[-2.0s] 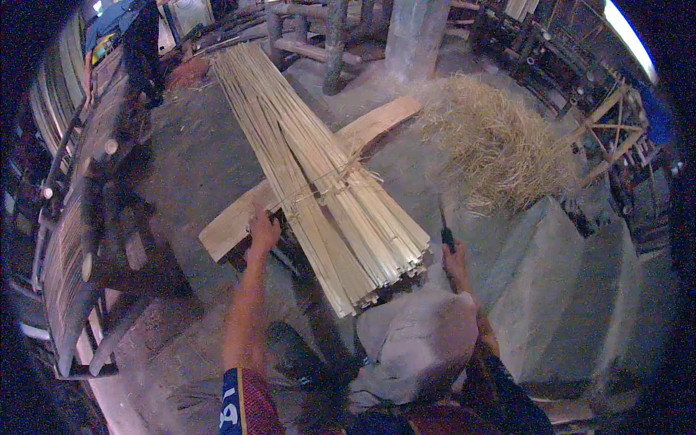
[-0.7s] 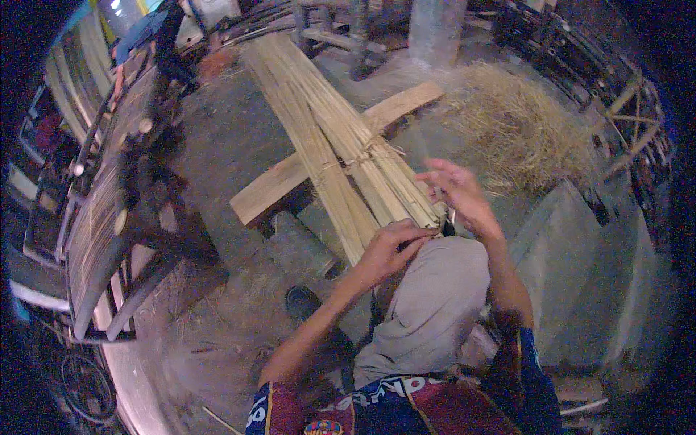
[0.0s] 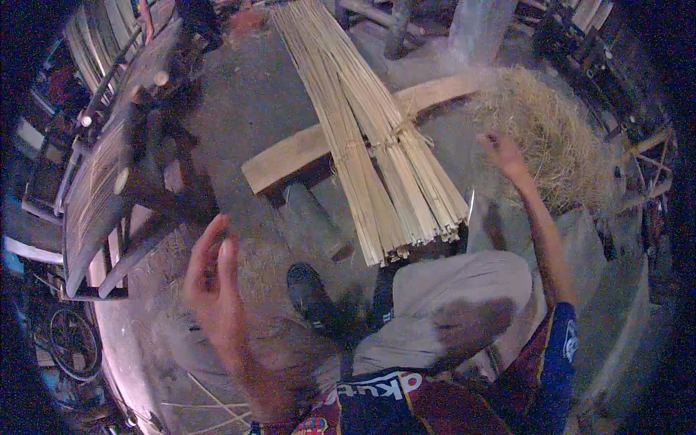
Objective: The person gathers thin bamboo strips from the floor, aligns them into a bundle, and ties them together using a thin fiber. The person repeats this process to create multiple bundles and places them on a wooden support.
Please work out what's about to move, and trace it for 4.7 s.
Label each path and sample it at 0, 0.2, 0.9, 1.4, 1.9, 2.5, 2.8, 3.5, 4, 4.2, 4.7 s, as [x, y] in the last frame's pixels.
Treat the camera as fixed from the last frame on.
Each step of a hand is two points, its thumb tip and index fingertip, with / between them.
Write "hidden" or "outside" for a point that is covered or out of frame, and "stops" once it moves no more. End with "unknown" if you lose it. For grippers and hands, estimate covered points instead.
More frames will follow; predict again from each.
bundle of long bamboo strips: [357, 114] [357, 114] [360, 101] [337, 17] outside outside outside [580, 41] outside hidden hidden
left hand: [224, 244]/[220, 225] [223, 277]/[212, 249] [299, 185]/[298, 178] [345, 194]/[363, 204] outside outside/[559, 7] outside/[583, 87] outside/[627, 109] outside/[458, 50] outside/[510, 63] unknown
right hand: [483, 138]/[484, 136] [412, 161]/[425, 156] [368, 202]/[401, 162] [399, 101]/[428, 46] unknown

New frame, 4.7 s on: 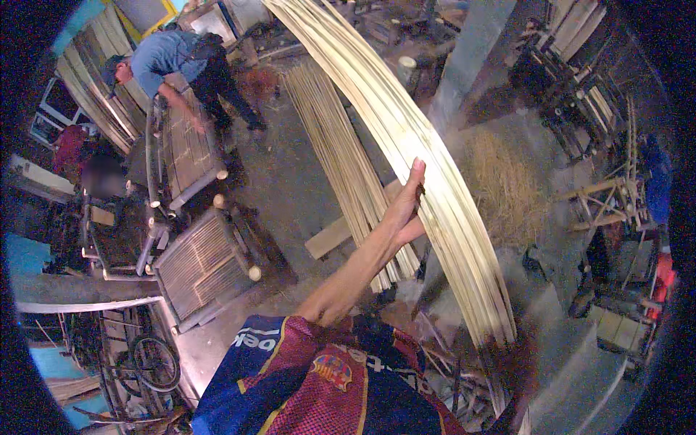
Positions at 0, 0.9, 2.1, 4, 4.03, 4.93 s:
bundle of long bamboo strips: [419, 163] [301, 164] [265, 209] [481, 230] [484, 232] [487, 279]
left hand: [417, 162]/[449, 171] [139, 16]/[167, 6] [159, 151]/[183, 131] [469, 277]/[478, 248] [470, 278]/[480, 249] [458, 319]/[484, 287]
right hand: [483, 348]/[509, 321] [378, 288]/[414, 217] [345, 272]/[355, 239] [448, 268]/[466, 258] [451, 268]/[471, 258] [433, 273]/[455, 280]

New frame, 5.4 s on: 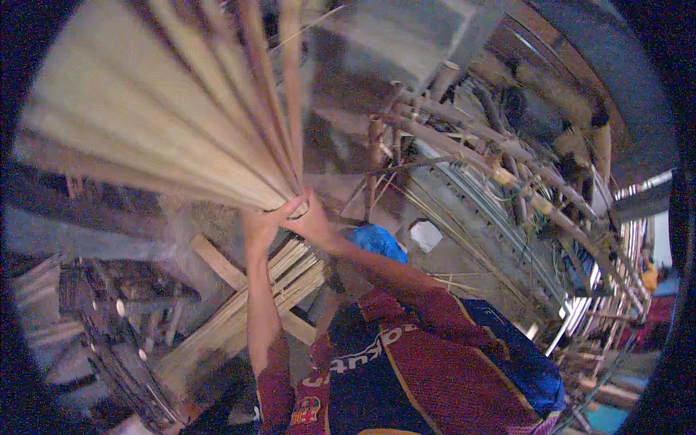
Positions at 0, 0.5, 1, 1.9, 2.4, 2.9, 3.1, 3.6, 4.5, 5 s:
bundle of long bamboo strips: [256, 174] [296, 172] [497, 145] [509, 206] [487, 218] [489, 230] [495, 232] [532, 227] [595, 269] [601, 274]
left hand: [298, 200]/[274, 183] [344, 209]/[316, 183] [489, 186]/[428, 109] [344, 312]/[318, 280] [319, 319]/[308, 281] [333, 325]/[326, 300] [336, 323]/[323, 302] [380, 303]/[372, 277] [623, 277]/[629, 236] [607, 306]/[613, 283]
right hand: [277, 221]/[298, 185] [321, 230]/[324, 199] [476, 183]/[474, 160] [556, 194]/[543, 188] [520, 200]/[512, 196] [528, 220]/[514, 208] [530, 221]/[517, 209] [598, 208]/[584, 190] [619, 262]/[616, 247] [569, 297]/[574, 280]

